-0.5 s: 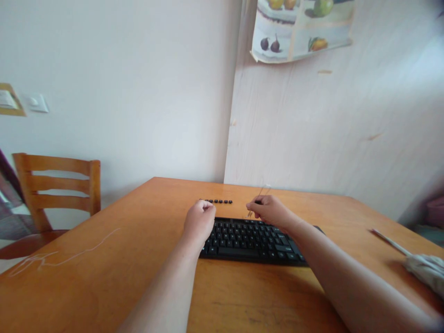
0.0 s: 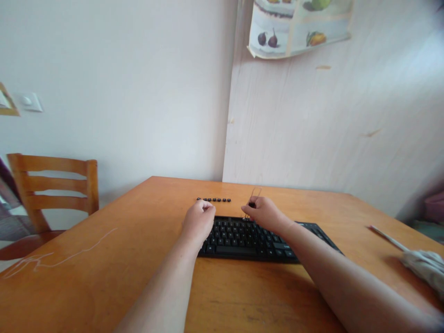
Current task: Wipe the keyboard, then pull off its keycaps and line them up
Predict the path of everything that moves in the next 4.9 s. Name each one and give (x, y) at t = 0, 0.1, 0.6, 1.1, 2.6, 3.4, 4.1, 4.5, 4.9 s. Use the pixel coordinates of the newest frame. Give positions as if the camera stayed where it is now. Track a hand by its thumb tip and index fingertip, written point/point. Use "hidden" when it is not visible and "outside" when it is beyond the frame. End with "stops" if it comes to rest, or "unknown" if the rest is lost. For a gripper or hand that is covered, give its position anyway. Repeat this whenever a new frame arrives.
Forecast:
wire keycap puller with black handle: (252, 204) (251, 205) (246, 210) (253, 205) (250, 201) (249, 200) (241, 196) stops
left hand: (213, 209)/(214, 211) (213, 210)/(214, 212) (214, 210)/(214, 212) (217, 213)/(216, 215) (234, 211)/(232, 209) (221, 205)/(218, 202) (204, 200)/(203, 199) stops
right hand: (244, 209)/(249, 214) (244, 210)/(248, 214) (241, 213)/(245, 217) (247, 209)/(250, 214) (238, 199)/(238, 206) (239, 204)/(237, 204) (237, 201)/(236, 201) stops

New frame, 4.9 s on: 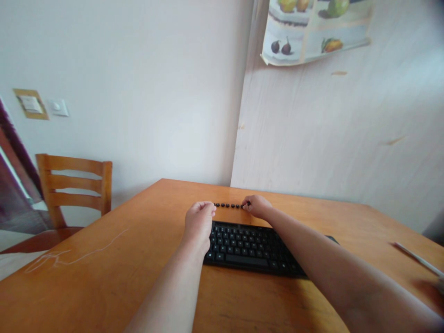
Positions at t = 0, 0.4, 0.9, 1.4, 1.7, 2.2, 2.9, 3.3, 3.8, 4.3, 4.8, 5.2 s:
wire keycap puller with black handle: (248, 203) (248, 202) (260, 194) (272, 210) (269, 212) (261, 218) (268, 214) (276, 208) (271, 208) (270, 208) (261, 219) (264, 216)
black keycap: hidden hidden hidden hidden hidden hidden hidden (263, 222) (252, 217) (246, 220) (245, 217) (247, 215)
left hand: (214, 205)/(214, 206) (215, 205)/(214, 206) (216, 206)/(216, 206) (221, 207)/(221, 209) (223, 208)/(222, 210) (224, 208)/(224, 211) (226, 211)/(226, 214) (226, 213)/(227, 215) (249, 219)/(247, 214) (248, 221)/(245, 215) (245, 216)/(244, 213) (242, 218)/(244, 213)
right hand: (246, 208)/(243, 207) (245, 208)/(243, 207) (251, 197)/(251, 201) (260, 214)/(266, 218) (258, 216)/(265, 221) (256, 220)/(260, 225) (262, 217)/(267, 224) (267, 211)/(269, 218) (259, 205)/(263, 215) (256, 206)/(252, 204) (250, 220)/(246, 218) (250, 217)/(248, 216)

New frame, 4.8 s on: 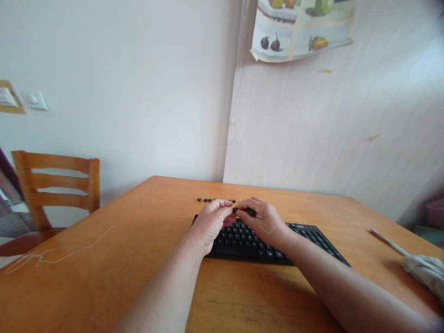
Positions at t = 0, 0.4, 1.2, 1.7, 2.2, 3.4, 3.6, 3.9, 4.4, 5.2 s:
wire keycap puller with black handle: (250, 212) (252, 209) (253, 208) (252, 210) (252, 210) (245, 198) (245, 198) (244, 199) (249, 195) (317, 209)
black keycap: (234, 211) (236, 209) (236, 209) (235, 209) (236, 210) (239, 202) stops
left hand: (234, 210)/(234, 207) (232, 211)/(234, 206) (236, 210)/(233, 204) (236, 211)/(232, 205) (236, 211)/(232, 205) (198, 198)/(195, 197) (190, 197)/(194, 197) (182, 196)/(195, 196) (185, 195)/(195, 196) (193, 193)/(188, 196)
right hand: (239, 214)/(235, 212) (239, 210)/(237, 210) (241, 211)/(238, 208) (241, 213)/(237, 210) (240, 213)/(237, 209) (242, 203)/(240, 203) (241, 203)/(240, 203) (241, 204)/(240, 203) (244, 199)/(243, 199) (302, 205)/(298, 205)

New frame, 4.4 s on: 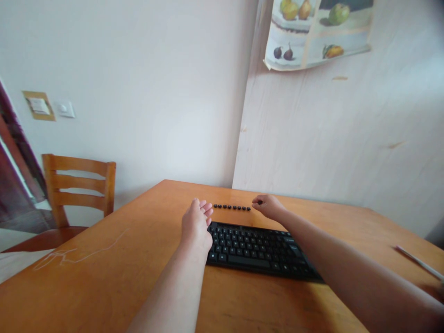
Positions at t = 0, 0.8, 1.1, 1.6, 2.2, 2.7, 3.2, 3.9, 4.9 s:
wire keycap puller with black handle: (259, 202) (336, 221) (349, 223) (353, 223) (360, 224) (354, 225) (347, 225) (301, 207) (288, 212)
left hand: (198, 200)/(207, 202) (205, 199)/(200, 201) (202, 199)/(194, 198) (199, 204)/(197, 200) (206, 200)/(201, 200) (210, 201)/(207, 201) (233, 214)/(231, 212) (273, 258)/(253, 225) (268, 278)/(252, 225)
right hand: (255, 206)/(253, 206) (319, 216)/(314, 215) (331, 216)/(325, 217) (337, 217)/(330, 217) (344, 217)/(337, 218) (338, 220)/(338, 222) (332, 218)/(328, 224) (289, 205)/(295, 217) (278, 211)/(283, 219)

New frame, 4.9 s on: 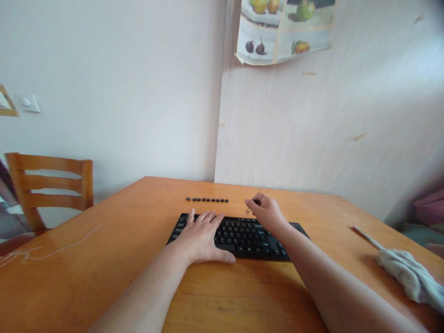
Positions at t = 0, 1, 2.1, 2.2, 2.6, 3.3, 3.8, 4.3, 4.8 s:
wire keycap puller with black handle: (257, 202) (252, 208) (248, 209) (248, 209) (250, 208) (255, 207) (251, 209) (247, 208) (251, 206)
right hand: (248, 201)/(253, 208) (243, 207)/(249, 215) (242, 210)/(246, 216) (241, 211)/(246, 216) (243, 209)/(247, 217) (247, 211)/(249, 217) (243, 212)/(247, 219) (241, 213)/(245, 217) (242, 206)/(247, 218)

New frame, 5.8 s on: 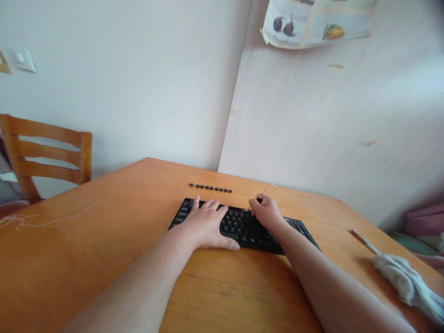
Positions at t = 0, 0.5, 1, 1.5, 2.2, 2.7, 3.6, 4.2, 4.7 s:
wire keycap puller with black handle: (259, 200) (260, 199) (254, 201) (257, 200) (263, 194) (257, 208) (254, 197) (241, 189) (240, 189)
black keycap: hidden hidden hidden hidden hidden (249, 210) (244, 199) (235, 192) (234, 192)
right hand: (252, 202)/(253, 209) (251, 201)/(253, 209) (247, 203)/(249, 210) (250, 202)/(252, 208) (254, 193)/(250, 193) (250, 212)/(247, 209) (247, 200)/(246, 201) (238, 192)/(236, 193) (236, 193)/(235, 193)

